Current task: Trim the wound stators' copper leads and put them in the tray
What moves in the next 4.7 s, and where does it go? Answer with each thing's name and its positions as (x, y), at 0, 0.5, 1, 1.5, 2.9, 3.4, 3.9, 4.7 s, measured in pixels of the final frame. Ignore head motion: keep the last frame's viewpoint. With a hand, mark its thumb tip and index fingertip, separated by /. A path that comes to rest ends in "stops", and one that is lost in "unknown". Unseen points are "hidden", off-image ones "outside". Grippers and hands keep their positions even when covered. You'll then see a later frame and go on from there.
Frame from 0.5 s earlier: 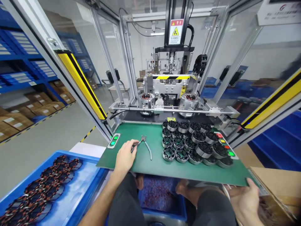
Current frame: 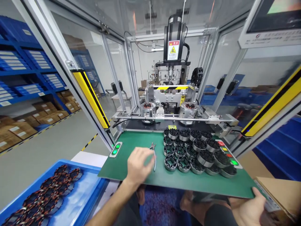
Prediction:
left hand: (153, 156)/(155, 154) outside/(204, 224) outside outside outside outside stops
right hand: (247, 187)/(242, 179) (255, 189)/(248, 183) (254, 189)/(246, 180) (253, 188)/(247, 181) (253, 188)/(248, 178) (254, 189)/(250, 180) unknown

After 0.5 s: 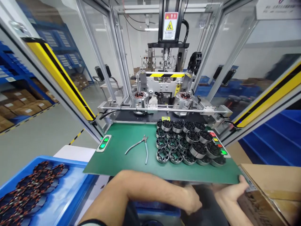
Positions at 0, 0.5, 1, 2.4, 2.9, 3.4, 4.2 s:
left hand: (191, 209)/(191, 206) (197, 212)/(197, 208) (198, 213)/(197, 211) (198, 211)/(198, 209) (199, 214)/(198, 213) stops

